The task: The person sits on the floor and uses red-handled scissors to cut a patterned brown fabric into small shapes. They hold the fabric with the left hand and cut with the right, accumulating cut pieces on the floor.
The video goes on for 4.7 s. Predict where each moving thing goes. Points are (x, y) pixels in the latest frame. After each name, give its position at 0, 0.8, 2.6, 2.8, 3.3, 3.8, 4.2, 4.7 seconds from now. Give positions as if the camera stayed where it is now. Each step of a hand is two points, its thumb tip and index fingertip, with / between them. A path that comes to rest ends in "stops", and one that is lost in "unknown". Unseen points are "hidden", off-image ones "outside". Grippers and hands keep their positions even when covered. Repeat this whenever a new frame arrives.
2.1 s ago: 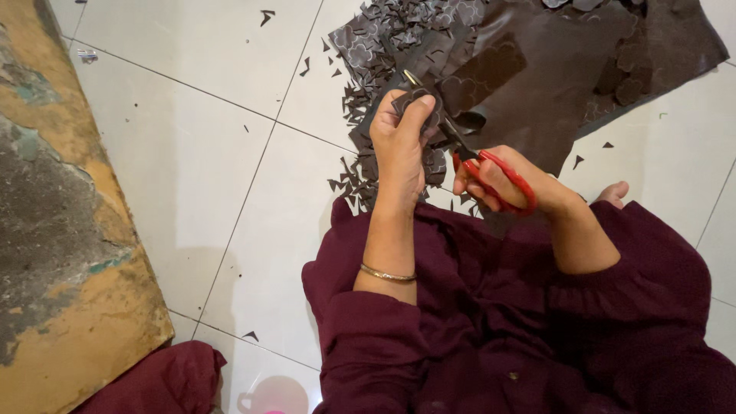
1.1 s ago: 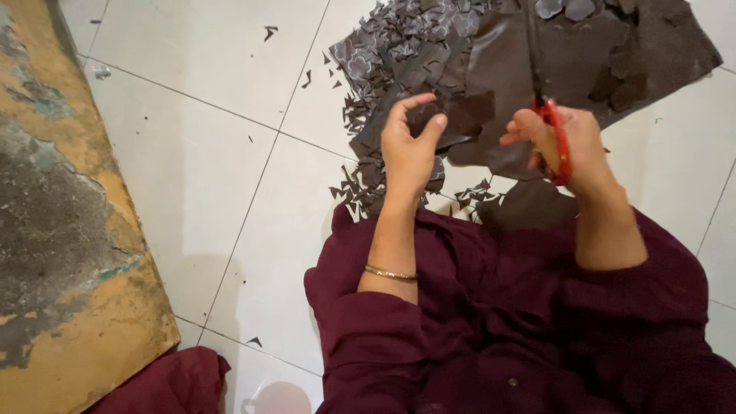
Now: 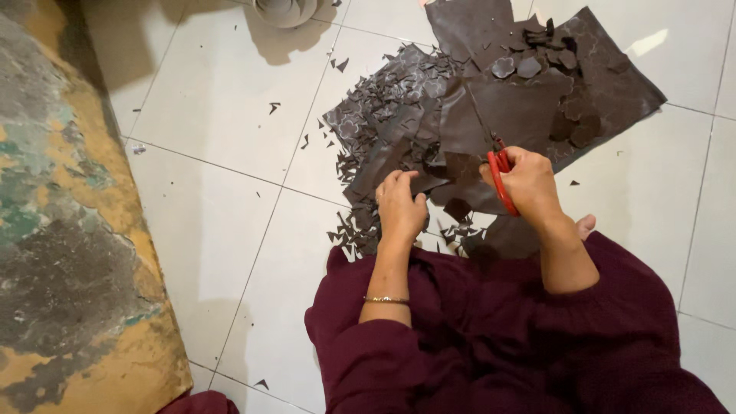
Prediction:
red-handled scissors: (493, 149) (526, 147) (528, 146) (537, 116) (489, 135) (584, 125) (579, 163) (583, 164)
brown fabric strip with flower outlines: (465, 170) (496, 162) (488, 159) (482, 129) (440, 158) (399, 169) (429, 178) (456, 173)
left hand: (421, 196)/(413, 172) (463, 239)/(461, 231) unknown
right hand: (484, 168)/(498, 170) (514, 162)/(520, 167) (508, 161)/(511, 166) (507, 135)/(514, 143) (468, 158)/(475, 165) (569, 110)/(559, 124) (582, 134)/(562, 145) (587, 134)/(562, 146)

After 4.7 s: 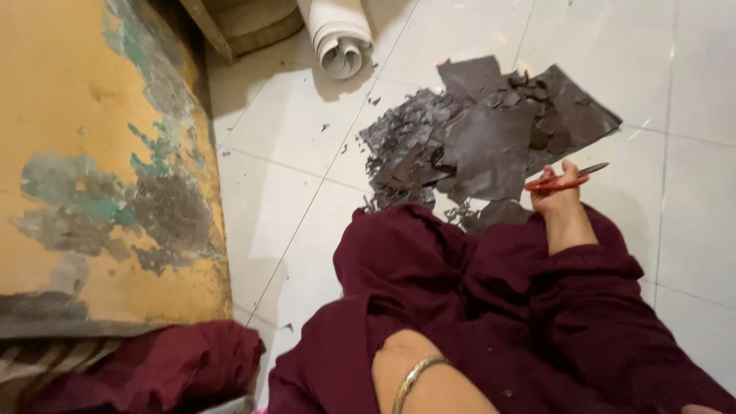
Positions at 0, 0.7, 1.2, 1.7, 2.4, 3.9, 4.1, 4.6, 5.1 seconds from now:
red-handled scissors: (569, 177) (490, 153) (463, 177) (449, 178) (451, 177) (456, 176) stops
brown fabric strip with flower outlines: (446, 147) (475, 121) (417, 143) (429, 143) stops
left hand: outside (465, 143)/(468, 131) (412, 153)/(414, 150) (423, 152)/(422, 149) (430, 156)/(424, 156) stops
right hand: (569, 153)/(550, 162) (486, 139)/(468, 162) (459, 184)/(448, 193) (445, 192)/(435, 193) (446, 188)/(437, 194) (465, 177)/(459, 204) stops

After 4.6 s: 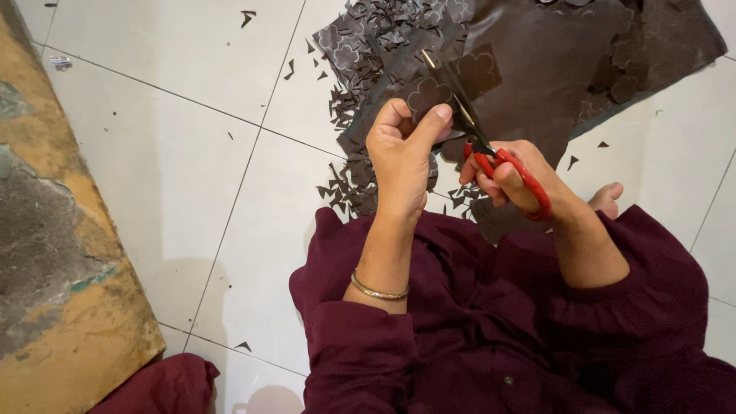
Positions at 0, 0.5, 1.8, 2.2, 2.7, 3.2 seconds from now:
red-handled scissors: (482, 145) (481, 146) (474, 152) (476, 150) (479, 139) (510, 130)
brown fabric strip with flower outlines: (450, 84) (450, 88) (422, 102) (430, 108) stops
left hand: (441, 107)/(428, 113) (439, 111)/(426, 115) (435, 112)/(429, 101) (444, 121)/(443, 106) (444, 122)/(445, 104) (436, 106)/(439, 96)
right hand: (499, 164)/(471, 183) (501, 172)/(472, 184) (513, 176)/(474, 199) (511, 168)/(481, 202) (513, 161)/(465, 184) (498, 164)/(481, 135)

